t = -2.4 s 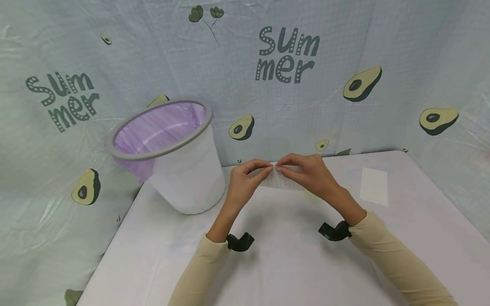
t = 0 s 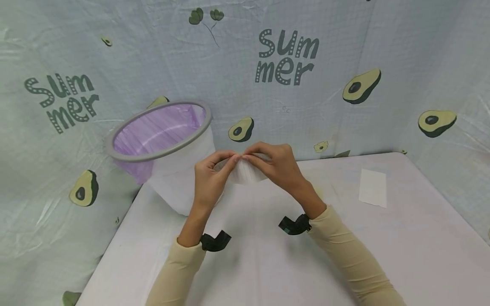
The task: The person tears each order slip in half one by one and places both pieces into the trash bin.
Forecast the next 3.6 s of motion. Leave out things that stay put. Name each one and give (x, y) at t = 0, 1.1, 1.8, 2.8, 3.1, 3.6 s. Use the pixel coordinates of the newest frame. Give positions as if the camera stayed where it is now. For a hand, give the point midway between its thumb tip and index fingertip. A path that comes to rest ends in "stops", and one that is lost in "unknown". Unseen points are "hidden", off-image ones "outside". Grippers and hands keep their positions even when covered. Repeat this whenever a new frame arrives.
white paper order slip: (245, 172) (237, 164) (232, 164) (223, 160) (221, 150) (208, 134)
left hand: (236, 157) (228, 149) (223, 150) (212, 150) (207, 140) (196, 124)
right hand: (241, 158) (233, 150) (229, 149) (222, 148) (222, 137) (214, 119)

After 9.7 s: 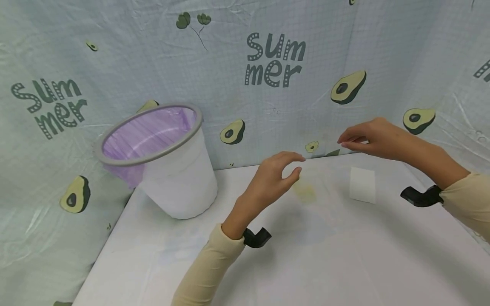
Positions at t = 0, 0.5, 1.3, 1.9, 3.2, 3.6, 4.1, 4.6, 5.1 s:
white paper order slip: (362, 184) (362, 184) (362, 184) (353, 186) (351, 186) (347, 184) (348, 181) (341, 185) (332, 185)
left hand: (300, 165) (315, 167) (341, 181) (349, 197) (340, 188) (337, 185) (342, 177) (335, 176) (327, 174)
right hand: (339, 148) (348, 155) (364, 183) (356, 188) (355, 196) (350, 192) (352, 180) (343, 178) (331, 177)

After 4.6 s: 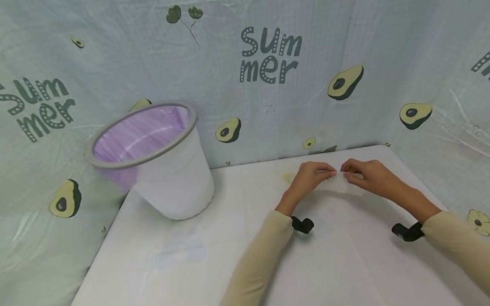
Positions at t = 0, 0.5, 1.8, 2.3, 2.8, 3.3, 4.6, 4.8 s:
white paper order slip: (339, 184) (332, 184) (310, 173) (298, 173) (292, 172) (281, 172) (260, 171) (256, 171)
left hand: (333, 173) (325, 172) (303, 160) (291, 159) (283, 159) (274, 160) (253, 160) (249, 158)
right hand: (341, 175) (329, 175) (308, 161) (298, 160) (291, 159) (280, 160) (261, 159) (257, 158)

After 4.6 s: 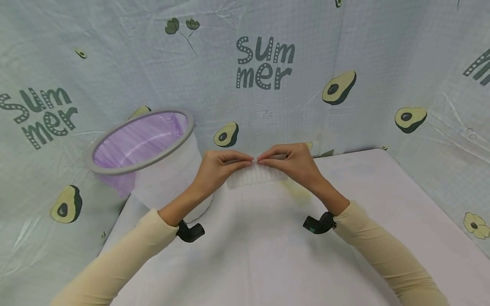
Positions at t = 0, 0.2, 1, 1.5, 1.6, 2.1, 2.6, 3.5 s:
white paper order slip: (256, 174) (252, 173) (213, 164) (193, 161) (191, 160) (175, 150) (159, 138) (145, 127)
torn half of white order slip: hidden hidden (262, 157) (263, 148) (261, 147) (247, 140) (232, 127) (210, 110)
left hand: (248, 163) (245, 161) (215, 149) (196, 144) (194, 144) (180, 131) (163, 119) (149, 110)
right hand: (256, 162) (253, 161) (249, 142) (250, 133) (248, 132) (232, 125) (214, 111) (185, 97)

